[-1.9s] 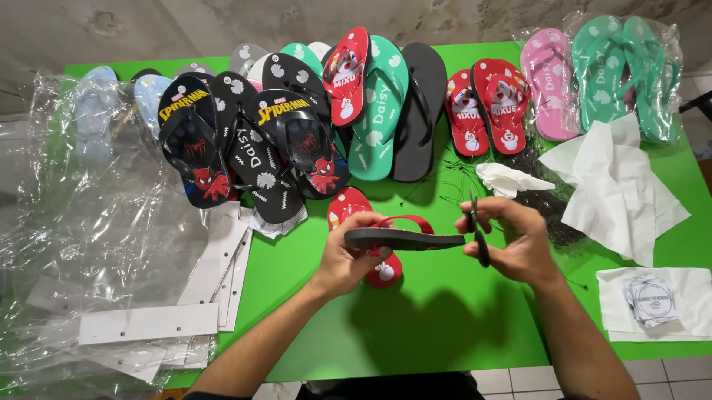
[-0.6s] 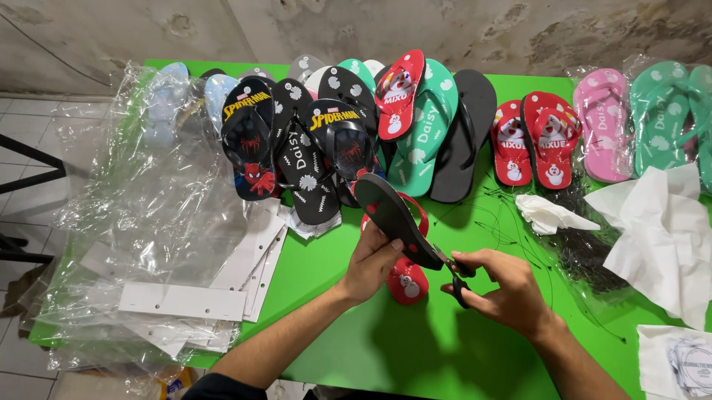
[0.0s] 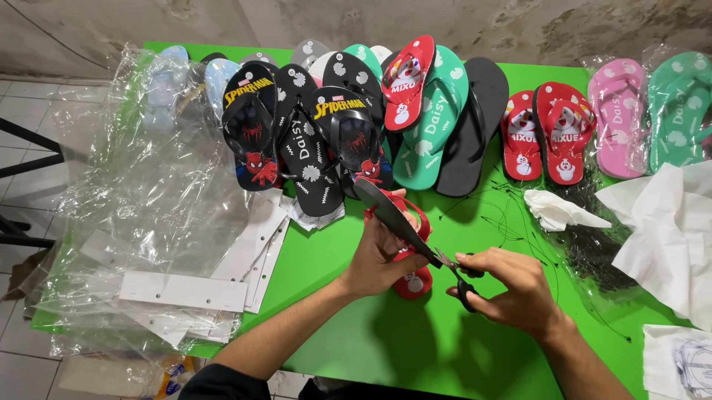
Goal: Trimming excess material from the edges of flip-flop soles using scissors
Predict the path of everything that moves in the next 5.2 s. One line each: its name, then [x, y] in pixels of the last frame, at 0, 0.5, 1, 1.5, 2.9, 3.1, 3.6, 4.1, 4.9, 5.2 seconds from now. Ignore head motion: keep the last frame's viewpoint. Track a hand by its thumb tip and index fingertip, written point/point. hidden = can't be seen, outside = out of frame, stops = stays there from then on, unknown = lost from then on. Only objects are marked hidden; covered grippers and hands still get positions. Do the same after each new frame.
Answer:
left hand: [426, 258]/[405, 194] [426, 258]/[402, 195] [426, 258]/[402, 194] [424, 257]/[402, 195] [429, 262]/[408, 198] [428, 263]/[410, 210] [429, 263]/[410, 199] stops
right hand: [451, 290]/[457, 261] [452, 280]/[455, 258] [457, 274]/[456, 259] [447, 286]/[455, 259] [460, 278]/[456, 260] [460, 277]/[457, 259] [447, 288]/[453, 262] stops

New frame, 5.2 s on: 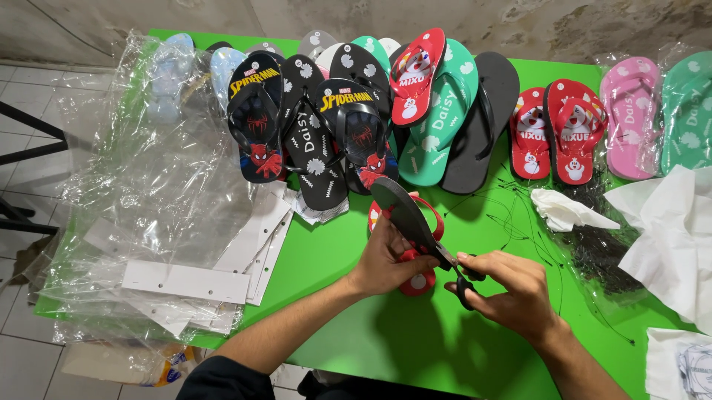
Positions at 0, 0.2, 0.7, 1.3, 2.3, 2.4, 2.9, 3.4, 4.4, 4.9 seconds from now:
small red Mixue flip-flop: [409, 221] [413, 223] [412, 225] [413, 223] [412, 226] [413, 227] [419, 236] [423, 236] [430, 232] [432, 233]
left hand: [435, 261]/[416, 197] [437, 265]/[421, 203] [436, 266]/[419, 199] [436, 267]/[422, 209] [435, 267]/[421, 203] [435, 269]/[421, 200] [443, 280]/[445, 250] [419, 267]/[428, 207] [398, 264]/[429, 205] [402, 262]/[428, 205]
right hand: [450, 284]/[460, 260] [452, 282]/[461, 260] [448, 287]/[457, 261] [460, 278]/[461, 257] [449, 286]/[454, 259] [448, 289]/[455, 261] [450, 294]/[466, 263] [465, 289]/[466, 268] [449, 293]/[466, 271] [453, 295]/[465, 271]

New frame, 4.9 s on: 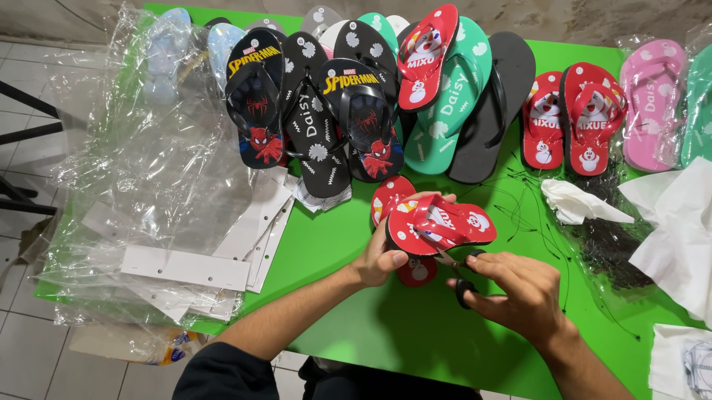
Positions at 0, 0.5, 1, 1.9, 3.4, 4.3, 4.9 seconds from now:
small red Mixue flip-flop: [439, 226] [440, 227] [422, 208] [425, 197] [420, 198] stops
black-handled scissors: [458, 268] [462, 268] [460, 264] [467, 248] stops
left hand: [408, 255]/[436, 195] [410, 254]/[435, 198] [434, 273]/[400, 183] [429, 247]/[414, 183] [439, 246]/[408, 181] [439, 242]/[431, 210] [438, 246]/[406, 180]
right hand: [458, 289]/[472, 264] [466, 286]/[474, 264] [449, 290]/[469, 264] [460, 267]/[478, 251] [473, 260]/[486, 250] [462, 269]/[485, 254] [464, 266]/[484, 254]

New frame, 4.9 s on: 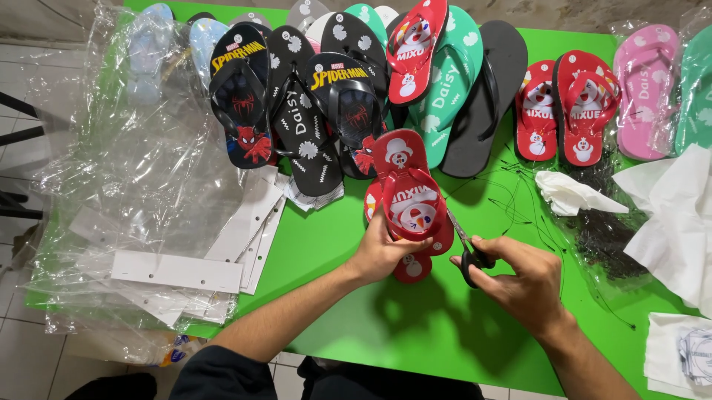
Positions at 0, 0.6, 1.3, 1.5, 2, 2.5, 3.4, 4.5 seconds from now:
left hand: [431, 242]/[397, 176] [432, 241]/[427, 208] [432, 243]/[410, 180] [433, 243]/[426, 195] [433, 246]/[400, 176] [434, 246]/[423, 190] [433, 247]/[429, 201] [431, 245]/[418, 190]

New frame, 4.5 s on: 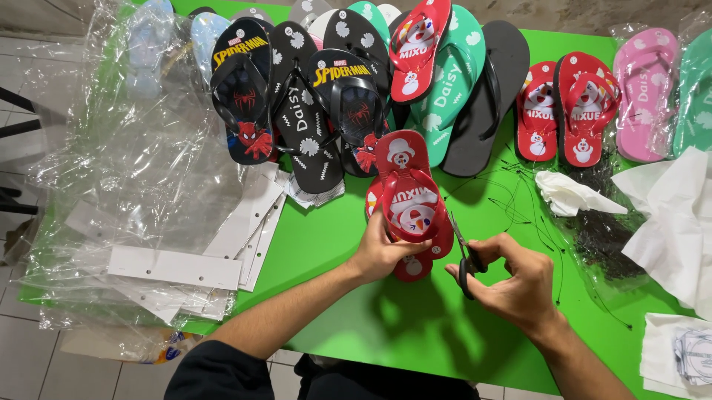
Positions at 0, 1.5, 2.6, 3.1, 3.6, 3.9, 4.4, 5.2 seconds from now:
left hand: [432, 243]/[419, 188] [431, 239]/[424, 209] [430, 237]/[423, 207] [430, 238]/[425, 208] [429, 240]/[420, 206] [433, 243]/[428, 210] [434, 243]/[429, 213] [435, 243]/[429, 204]
right hand: [449, 270]/[471, 248] [454, 265]/[474, 255] [455, 265]/[473, 249] [446, 270]/[470, 251] [457, 263]/[476, 245] [454, 266]/[468, 249] [462, 259]/[472, 246] [462, 260]/[472, 245]

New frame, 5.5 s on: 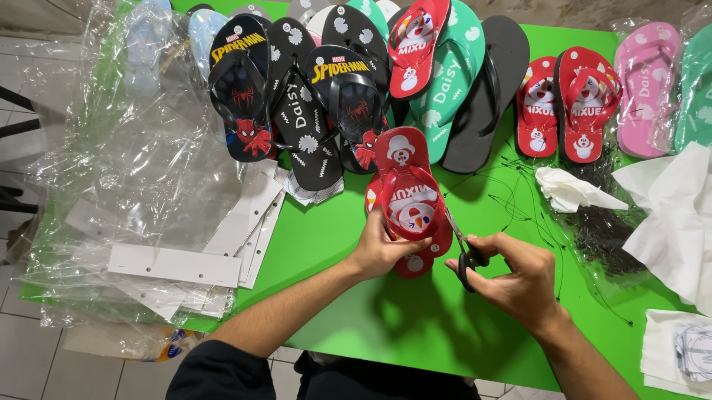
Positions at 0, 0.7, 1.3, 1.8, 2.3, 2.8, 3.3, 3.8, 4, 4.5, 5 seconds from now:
left hand: [435, 242]/[429, 197] [431, 243]/[397, 172] [434, 240]/[430, 212] [433, 241]/[427, 210] [431, 240]/[424, 209] [432, 243]/[427, 201] [432, 241]/[427, 209] [435, 240]/[431, 206] [433, 244]/[430, 214] stops

